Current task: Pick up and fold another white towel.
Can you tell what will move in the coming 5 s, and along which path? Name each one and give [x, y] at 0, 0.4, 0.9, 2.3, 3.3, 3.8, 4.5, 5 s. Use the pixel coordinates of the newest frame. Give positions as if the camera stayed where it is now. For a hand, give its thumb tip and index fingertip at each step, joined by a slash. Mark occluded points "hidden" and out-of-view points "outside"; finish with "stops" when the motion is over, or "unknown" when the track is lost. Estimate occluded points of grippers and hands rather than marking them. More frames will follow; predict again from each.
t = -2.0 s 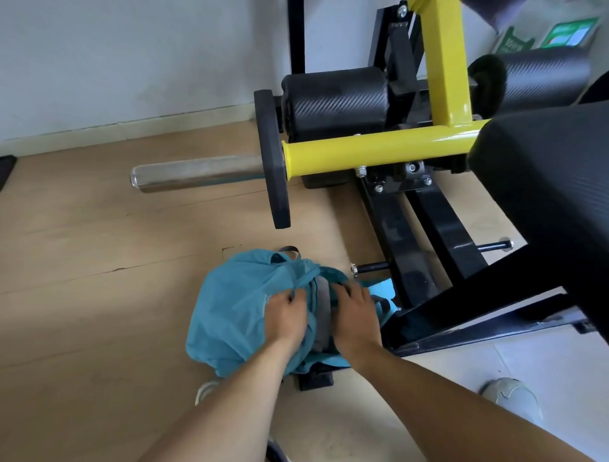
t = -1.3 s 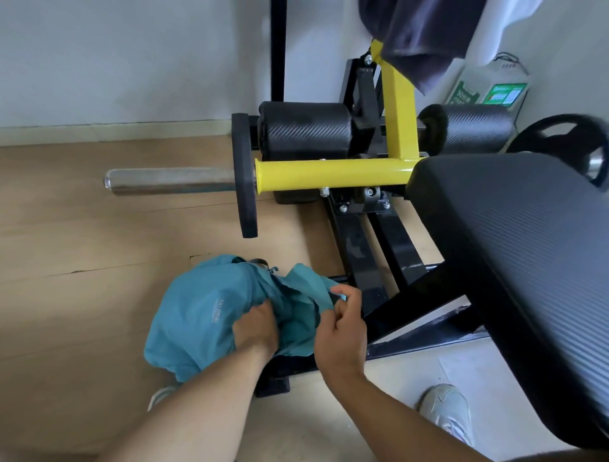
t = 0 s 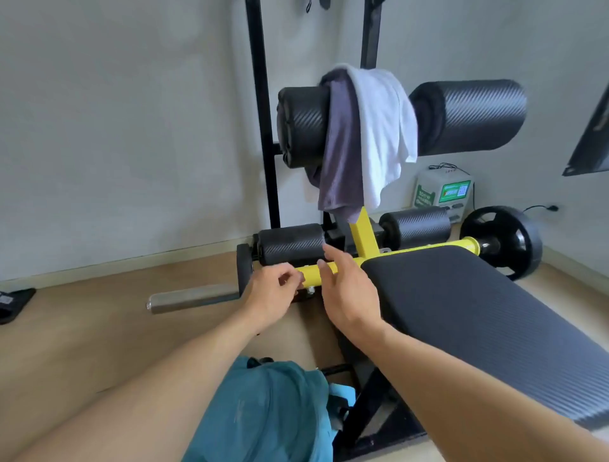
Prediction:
white towel: [383, 129] [383, 113] [391, 108] hidden [400, 274] [402, 273] [322, 315] [324, 337]
purple towel: [340, 152] [340, 152] [361, 144] hidden [352, 151] [357, 137] stops
left hand: [300, 274]/[304, 287] [342, 130]/[354, 111] [364, 105]/[349, 73] unknown
right hand: [323, 259]/[323, 242] [361, 144]/[389, 120] [401, 114]/[394, 119] unknown

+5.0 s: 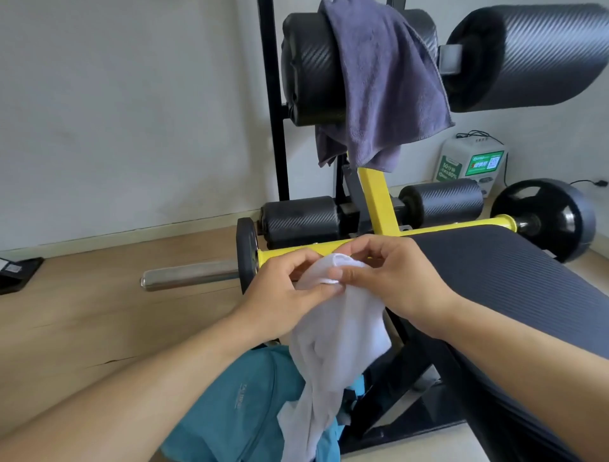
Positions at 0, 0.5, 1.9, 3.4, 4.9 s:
white towel: [333, 338] [317, 318] [342, 355] [477, 363] [396, 337]
left hand: [340, 284]/[335, 266] [303, 262]/[294, 264] [350, 311]/[326, 295] [445, 261]/[428, 246] [359, 243]/[382, 248]
right hand: [332, 272]/[336, 260] [347, 249]/[363, 260] [347, 282]/[352, 296] [458, 284]/[433, 230] [375, 243]/[364, 235]

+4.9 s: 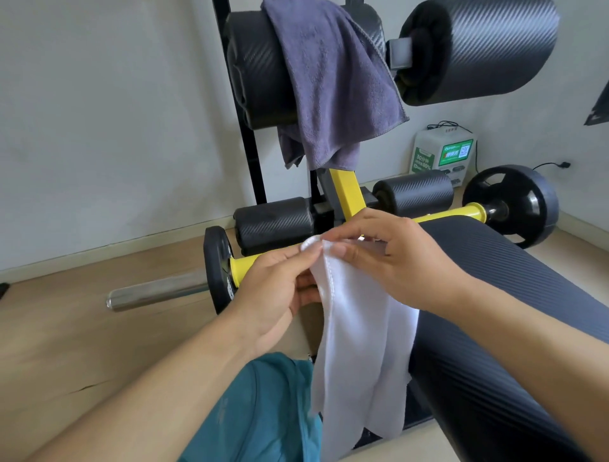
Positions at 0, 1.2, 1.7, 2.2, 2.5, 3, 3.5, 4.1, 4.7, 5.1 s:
white towel: [360, 343] [329, 362] [305, 339] [259, 322] [268, 319] [285, 327] [295, 333] [315, 305] [284, 343] [277, 346]
left hand: [318, 248]/[342, 251] [314, 261]/[325, 275] [273, 237]/[285, 255] [182, 224]/[186, 254] [189, 226]/[198, 249] [185, 238]/[187, 265] [243, 241]/[247, 266] [229, 250]/[237, 256] [257, 243]/[265, 256] [216, 279]/[219, 292]
right hand: [332, 248]/[322, 240] [309, 270]/[322, 263] [303, 289]/[314, 268] [304, 324]/[311, 300] [311, 314]/[325, 296] [327, 282]/[342, 295] [319, 270]/[302, 275] [366, 246]/[353, 244] [307, 310]/[296, 293] [339, 308]/[334, 304]

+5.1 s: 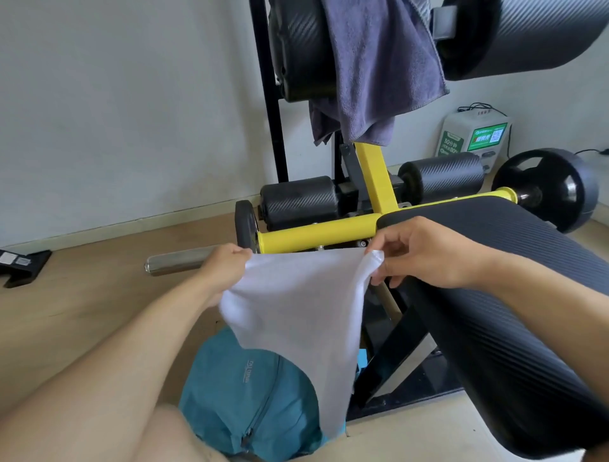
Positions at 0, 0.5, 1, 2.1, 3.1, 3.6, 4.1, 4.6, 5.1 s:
white towel: [306, 310] [298, 329] [342, 302] [341, 289] [349, 317] [368, 282] [389, 257] [472, 210] [523, 253]
left hand: [248, 248]/[250, 260] [286, 235]/[288, 247] [318, 228]/[324, 243] [320, 236]/[309, 238] [332, 239]/[330, 239] [333, 318]/[315, 305] [301, 240]/[303, 249] [356, 178]/[364, 180] [416, 280]/[412, 262]
right hand: [370, 274]/[366, 270] [317, 318]/[319, 310] [329, 248]/[338, 248] [353, 249]/[361, 222] [322, 262]/[352, 250] [406, 194]/[416, 209] [455, 196]/[469, 216] [608, 167]/outside outside

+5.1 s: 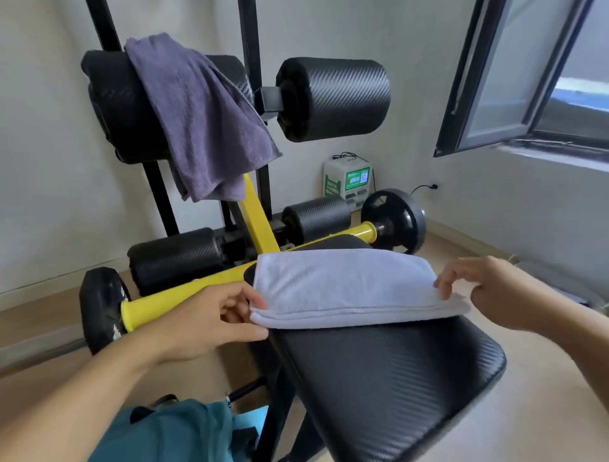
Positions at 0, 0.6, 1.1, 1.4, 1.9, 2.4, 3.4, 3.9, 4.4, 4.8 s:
white towel: [354, 288] [348, 291] [354, 292] [355, 292] [353, 293] [360, 293] [381, 280] [336, 294] [321, 306] [323, 300]
left hand: [268, 332]/[266, 314] [268, 325]/[269, 310] [254, 294]/[266, 288] [252, 280]/[264, 269] [252, 316]/[263, 317] [283, 298]/[272, 296] [390, 301]/[370, 263] [262, 241]/[269, 243] [256, 268]/[264, 263] [277, 261]/[273, 268]
right hand: [491, 296]/[446, 303] [403, 308]/[387, 300] [422, 302]/[439, 293] [433, 285]/[451, 283] [450, 317]/[448, 304] [481, 274]/[444, 277] [455, 249]/[444, 246] [331, 238]/[323, 238] [263, 279]/[282, 280] [299, 270]/[301, 242]

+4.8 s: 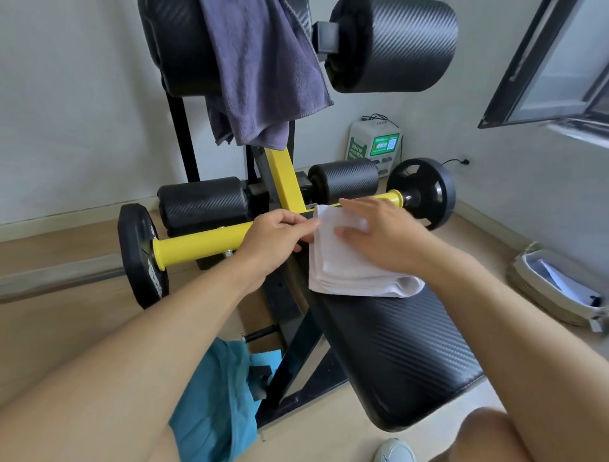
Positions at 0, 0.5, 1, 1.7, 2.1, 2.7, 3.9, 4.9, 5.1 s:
left hand: [317, 216]/[311, 222] [314, 223]/[307, 211] [329, 206]/[339, 192] [336, 244]/[332, 211] [337, 242]/[331, 210] [347, 226]/[324, 222] [323, 247]/[336, 228] [339, 248]/[329, 231] [342, 251]/[333, 236]
right hand: [339, 227]/[340, 200] [306, 268]/[320, 209] [359, 217]/[365, 187] [352, 240]/[359, 211] [394, 211]/[405, 229] [374, 254]/[377, 222] [393, 247]/[397, 233] [352, 239]/[341, 213] [353, 244]/[342, 216]

